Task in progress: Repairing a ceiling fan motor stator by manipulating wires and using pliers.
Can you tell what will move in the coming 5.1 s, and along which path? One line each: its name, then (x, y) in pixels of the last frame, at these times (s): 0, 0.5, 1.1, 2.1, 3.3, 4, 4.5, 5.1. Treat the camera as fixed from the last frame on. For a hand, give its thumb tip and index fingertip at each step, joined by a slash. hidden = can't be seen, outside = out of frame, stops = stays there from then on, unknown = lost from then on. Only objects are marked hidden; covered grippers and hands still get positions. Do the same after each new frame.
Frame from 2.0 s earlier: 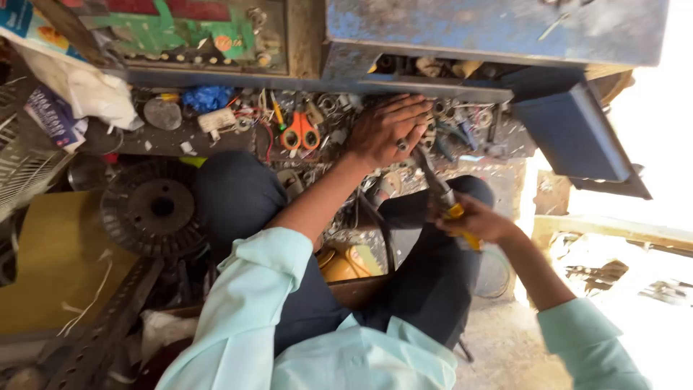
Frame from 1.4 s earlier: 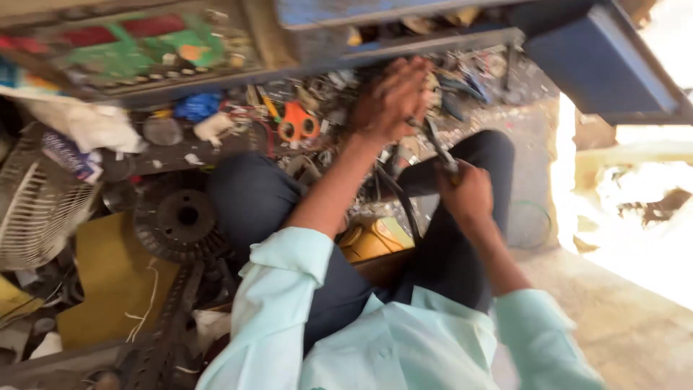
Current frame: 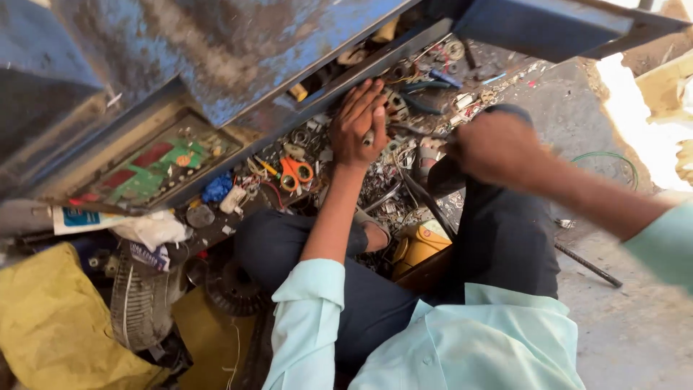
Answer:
yellow-handled pliers: (439, 138) (488, 77) (436, 153) (442, 136) (504, 62) (477, 96) (466, 173) (437, 181)
left hand: (377, 103)/(384, 95) (377, 103)/(385, 95) (376, 105)/(384, 97) (377, 103)/(383, 95) (386, 102)/(389, 89) (380, 114)/(381, 97) (370, 142)/(354, 109) (253, 193)/(299, 124)
right hand: (450, 152)/(473, 154) (457, 121)/(464, 106) (432, 161)/(466, 168) (436, 149)/(465, 150) (462, 123)/(474, 102) (439, 133)/(441, 125) (468, 188)/(484, 187) (442, 193)/(448, 198)

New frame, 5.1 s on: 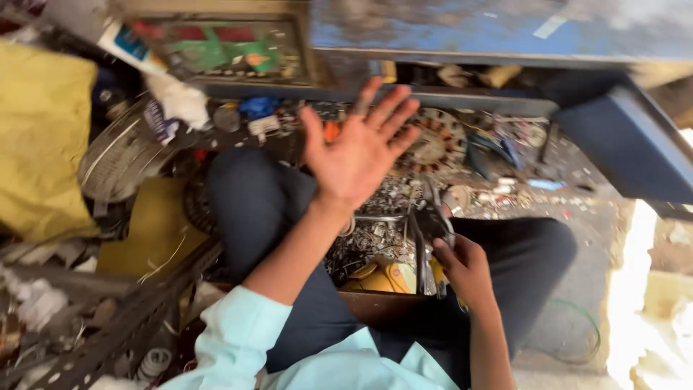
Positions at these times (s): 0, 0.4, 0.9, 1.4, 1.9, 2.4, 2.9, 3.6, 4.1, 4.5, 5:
yellow-handled pliers: (437, 232) (437, 228) (436, 228) (439, 227) (441, 206) (439, 210) (436, 215) (455, 222) (470, 220) (477, 228) (507, 205)
round fan motor stator: (433, 141) (433, 141) (433, 141) (433, 141) (433, 141) (433, 141) (443, 147) (446, 153) stops
left hand: (296, 107)/(375, 83) (298, 104)/(371, 89) (297, 115)/(345, 106) (325, 122)/(359, 115) (475, 295)/(456, 291) (442, 249)/(461, 223) (448, 168)/(466, 137) (451, 158)/(463, 148) (452, 156)/(467, 147) (455, 152)/(468, 147) (454, 149)/(466, 143)
right hand: (434, 243)/(435, 252) (434, 236)/(433, 245) (436, 231)/(435, 245) (438, 229)/(436, 243) (438, 221)/(441, 234) (438, 227)/(442, 229) (435, 231)/(439, 239) (450, 231)/(457, 227) (461, 247)/(474, 226) (474, 254)/(465, 234) (498, 219)/(528, 229)

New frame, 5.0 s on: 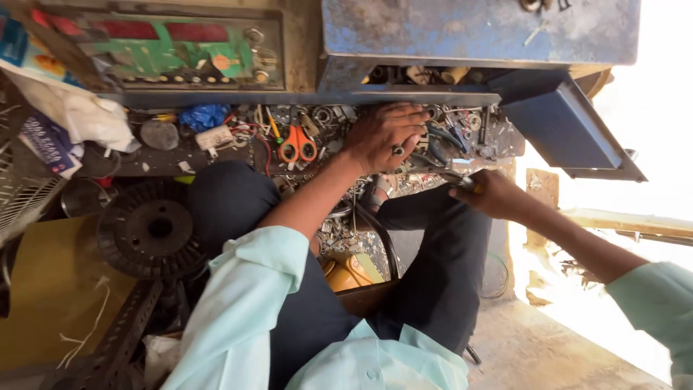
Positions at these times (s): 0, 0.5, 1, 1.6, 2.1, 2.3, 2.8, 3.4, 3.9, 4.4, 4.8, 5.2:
yellow-handled pliers: (455, 179) (481, 162) (430, 195) (428, 198) (441, 204) (447, 198) (460, 188) (452, 196) (429, 209) stops
right hand: (451, 193)/(473, 197) (485, 167)/(506, 170) (423, 208)/(437, 203) (423, 212)/(436, 212) (442, 222)/(454, 218) (449, 212)/(470, 215) (479, 198)/(501, 204) (451, 214)/(466, 204) (423, 232)/(420, 227) (417, 217)/(425, 216) (427, 215)/(436, 212) (424, 219)/(434, 216)

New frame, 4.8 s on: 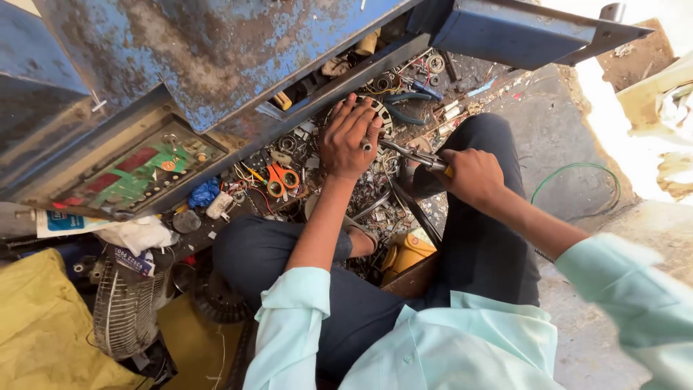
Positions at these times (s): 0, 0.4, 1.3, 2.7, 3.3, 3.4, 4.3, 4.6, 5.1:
left hand: (378, 116)/(373, 110) (377, 117)/(371, 110) (370, 112)/(371, 109) (377, 123)/(367, 108) (367, 117)/(366, 107) (371, 117)/(368, 108) (369, 121)/(372, 116) (374, 128)/(373, 122) (376, 132)/(368, 117)
right hand: (438, 173)/(448, 164) (437, 178)/(448, 169) (427, 191)/(434, 183) (433, 182)/(449, 166) (436, 173)/(451, 156) (433, 173)/(446, 156) (446, 184)/(431, 165) (433, 188)/(439, 179) (424, 172)/(439, 163)

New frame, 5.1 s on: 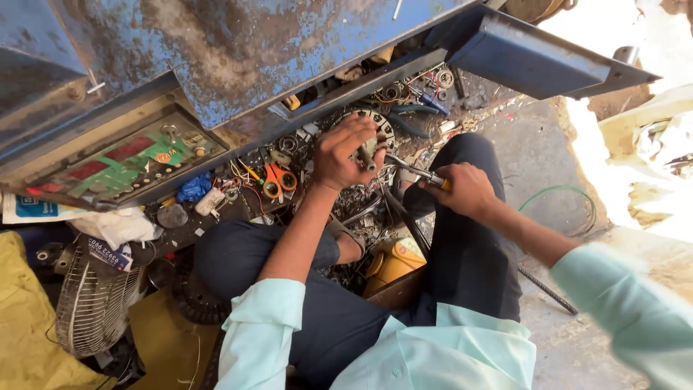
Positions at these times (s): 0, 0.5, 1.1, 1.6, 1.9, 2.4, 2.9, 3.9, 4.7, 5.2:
yellow-handled pliers: (429, 177) (420, 173) (434, 164) (429, 167) (427, 170) (437, 174) (438, 169) (436, 162) (432, 157) (444, 167)
round fan motor stator: (366, 138) (366, 135) (362, 131) (362, 127) (365, 128) (368, 134) (365, 129) (344, 146) (344, 146) (367, 136)
left hand: (382, 143)/(374, 128) (372, 141)/(369, 129) (369, 126)/(369, 121) (371, 133)/(375, 115) (371, 136)/(372, 124) (375, 134)/(377, 129) (369, 133)/(375, 122) (201, 209)/(246, 144) (334, 171)/(334, 122) (387, 144)/(385, 105)
right hand: (424, 186)/(438, 177) (431, 178)/(442, 175) (427, 182)/(445, 185) (423, 180)/(437, 174) (434, 178)/(442, 170) (439, 188)/(452, 165) (441, 183)/(461, 174) (442, 185)/(432, 174) (433, 181)/(443, 174) (444, 186)/(450, 174)

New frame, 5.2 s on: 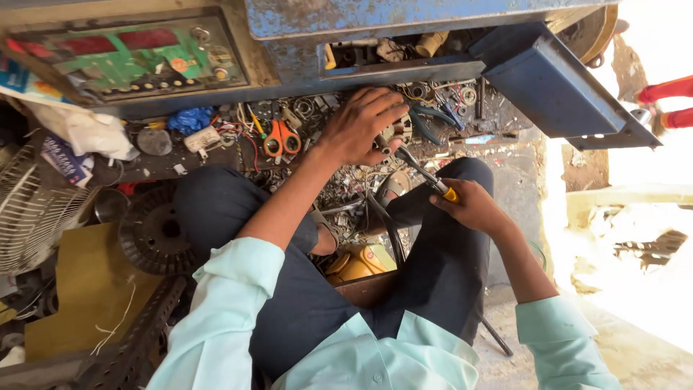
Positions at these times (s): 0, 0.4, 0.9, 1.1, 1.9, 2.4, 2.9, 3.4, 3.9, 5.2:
yellow-handled pliers: (435, 182) (430, 185) (428, 181) (430, 182) (439, 182) (435, 181) (426, 182) (425, 181) (420, 176) (411, 183)
left hand: (395, 143)/(405, 106) (380, 139)/(402, 103) (388, 129)/(403, 98) (385, 133)/(403, 105) (385, 126)/(404, 113) (384, 128)/(403, 113) (387, 128)/(403, 105) (398, 155)/(407, 107) (228, 164)/(284, 126) (350, 110)/(348, 99)
right hand: (431, 200)/(438, 191) (424, 203)/(439, 193) (424, 199)/(443, 199) (428, 204)/(444, 200) (441, 200)/(453, 187) (429, 199)/(440, 193) (423, 184)/(436, 184) (420, 191)/(432, 182) (418, 191)/(426, 181) (409, 198)/(420, 193)

